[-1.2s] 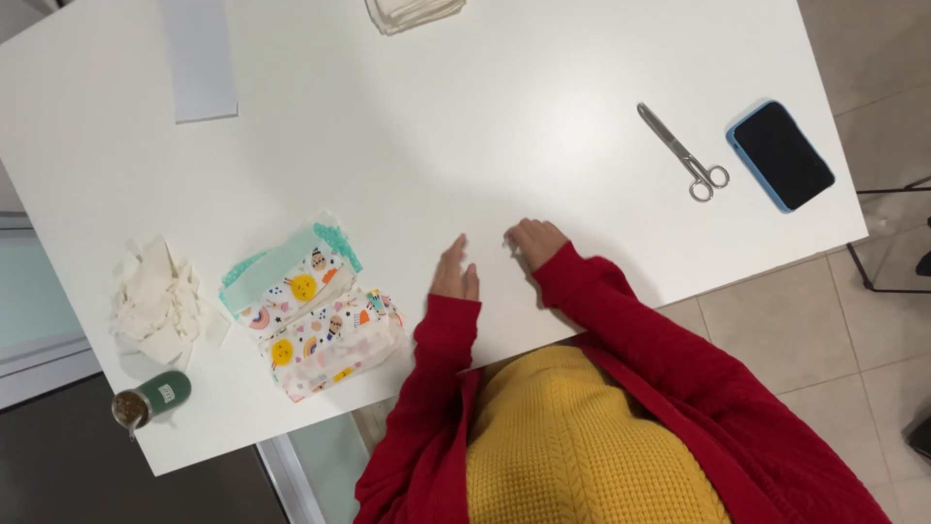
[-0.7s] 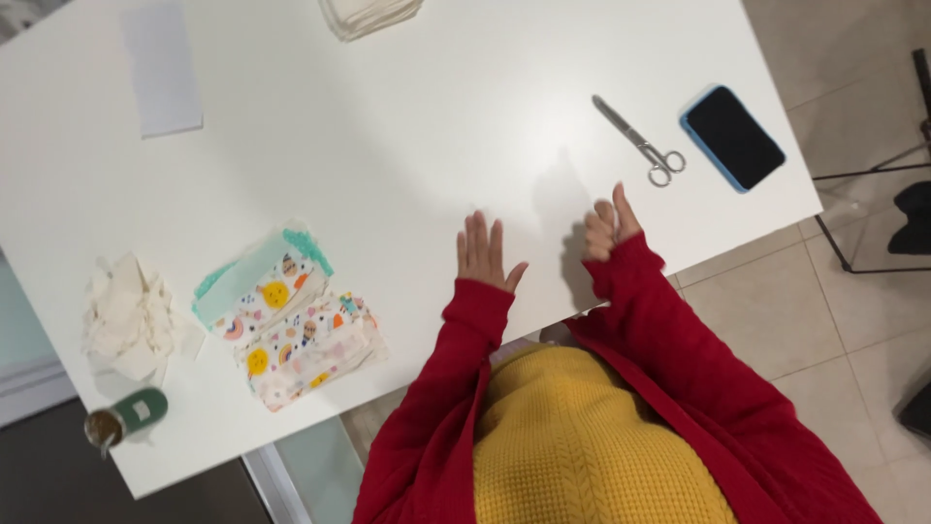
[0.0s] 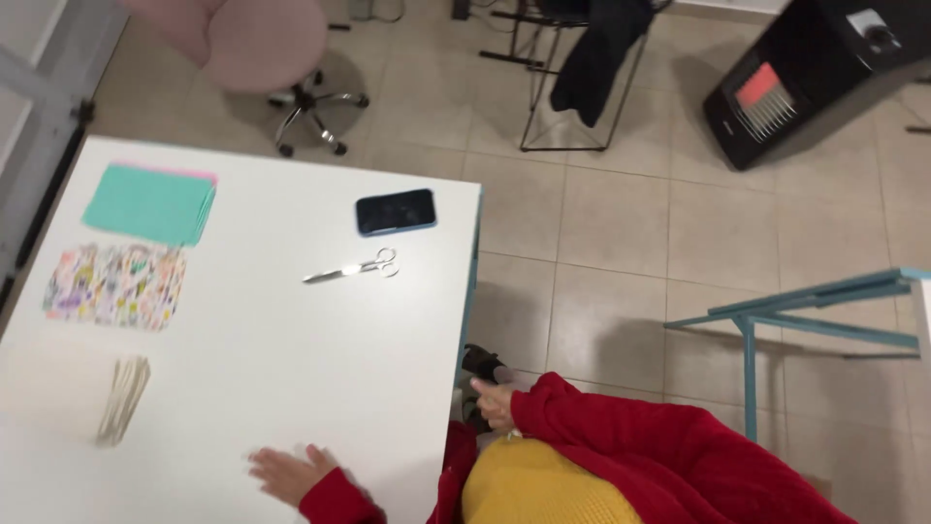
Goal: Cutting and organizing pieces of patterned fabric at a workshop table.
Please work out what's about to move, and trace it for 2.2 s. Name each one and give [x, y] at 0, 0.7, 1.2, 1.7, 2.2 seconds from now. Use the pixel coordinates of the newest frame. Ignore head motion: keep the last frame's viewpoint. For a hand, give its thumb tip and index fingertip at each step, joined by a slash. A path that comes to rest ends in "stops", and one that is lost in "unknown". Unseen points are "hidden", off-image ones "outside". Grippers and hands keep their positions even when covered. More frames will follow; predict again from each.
left hand: [316, 436]/[266, 442] [533, 360]/[522, 322] [744, 289]/[764, 276] [855, 261]/[883, 216] [704, 290]/[706, 293]
right hand: [480, 365]/[496, 397] [498, 333]/[485, 326] [703, 269]/[698, 261] [772, 276]/[786, 291] outside/[911, 406]

